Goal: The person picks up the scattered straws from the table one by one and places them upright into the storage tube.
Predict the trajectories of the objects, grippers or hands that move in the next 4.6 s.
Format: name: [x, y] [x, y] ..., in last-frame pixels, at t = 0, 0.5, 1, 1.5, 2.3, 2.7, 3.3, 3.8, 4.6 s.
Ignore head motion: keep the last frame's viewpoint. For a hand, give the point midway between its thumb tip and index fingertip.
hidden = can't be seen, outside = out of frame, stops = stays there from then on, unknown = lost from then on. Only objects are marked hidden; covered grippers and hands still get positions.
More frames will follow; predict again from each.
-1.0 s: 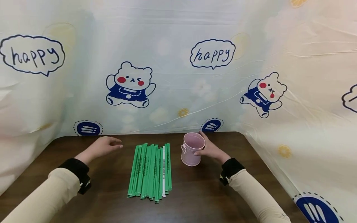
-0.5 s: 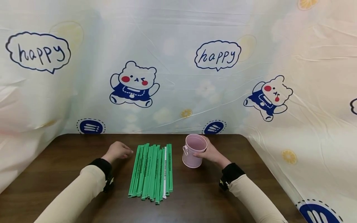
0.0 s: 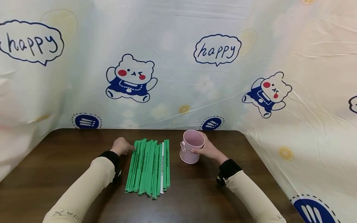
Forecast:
green wrapped straw: [131, 166] [131, 166] [131, 167] [127, 167] [124, 152] [129, 129] [154, 105] [181, 96] [198, 122]
left hand: [126, 150] [127, 151] [128, 151] [128, 151] [124, 137] [130, 113] [152, 89] [178, 83] [198, 109]

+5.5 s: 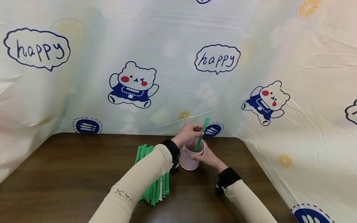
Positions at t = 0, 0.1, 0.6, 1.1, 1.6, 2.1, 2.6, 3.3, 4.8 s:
green wrapped straw: [135, 172] [135, 172] [135, 172] [135, 172] [135, 172] [135, 172] [135, 172] [136, 171] [171, 106]
left hand: [199, 133] [199, 134] [197, 133] [197, 134] [175, 119] [137, 140] [133, 155] [133, 155] [169, 87]

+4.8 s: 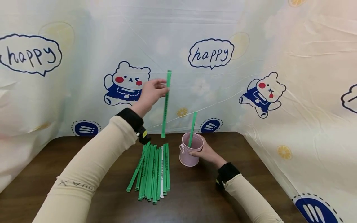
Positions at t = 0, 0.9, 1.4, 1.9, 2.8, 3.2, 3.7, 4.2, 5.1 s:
green wrapped straw: [166, 104] [200, 123] [197, 135] [195, 139] [192, 137] stops
green wrapped straw: [138, 168] [138, 168] [138, 168] [138, 168] [138, 168] [138, 168] [137, 170] [139, 157] [191, 113]
left hand: [163, 85] [199, 108] [196, 123] [192, 128] [167, 123] [134, 147] [137, 155] [140, 141] [186, 101]

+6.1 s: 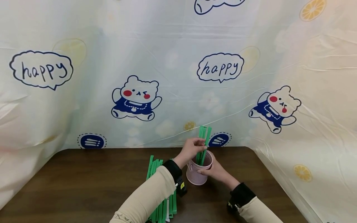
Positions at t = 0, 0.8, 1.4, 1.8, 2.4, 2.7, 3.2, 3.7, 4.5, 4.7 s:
green wrapped straw: [149, 172] [149, 172] [149, 172] [149, 172] [149, 172] [152, 188] [148, 186] [143, 181] [161, 142] [171, 131]
left hand: [202, 145] [200, 146] [167, 130] [149, 148] [144, 166] [143, 165] [144, 167] [143, 162] [162, 120] [170, 112]

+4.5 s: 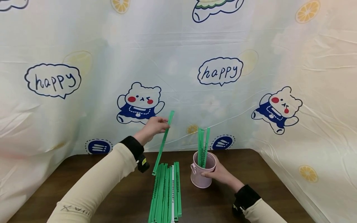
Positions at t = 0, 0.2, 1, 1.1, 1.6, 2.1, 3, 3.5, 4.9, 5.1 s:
green wrapped straw: [163, 143] [172, 132] [208, 138] [209, 142] [210, 152] stops
green wrapped straw: [154, 193] [154, 193] [154, 193] [154, 193] [154, 193] [154, 193] [154, 193] [154, 193] [145, 193] [141, 191]
left hand: [165, 124] [172, 115] [206, 125] [207, 129] [208, 143] [206, 144] [173, 135] [152, 164] [148, 168] [147, 168]

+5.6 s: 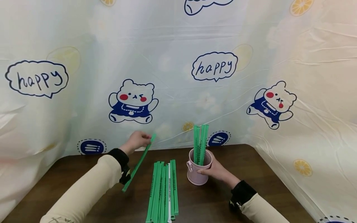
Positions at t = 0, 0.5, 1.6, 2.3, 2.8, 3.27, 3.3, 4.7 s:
green wrapped straw: [139, 162] [177, 123] [205, 147] [207, 151] stops
left hand: [146, 140] [174, 103] [201, 131] [206, 136] [198, 137] [163, 144] [161, 146] [148, 168]

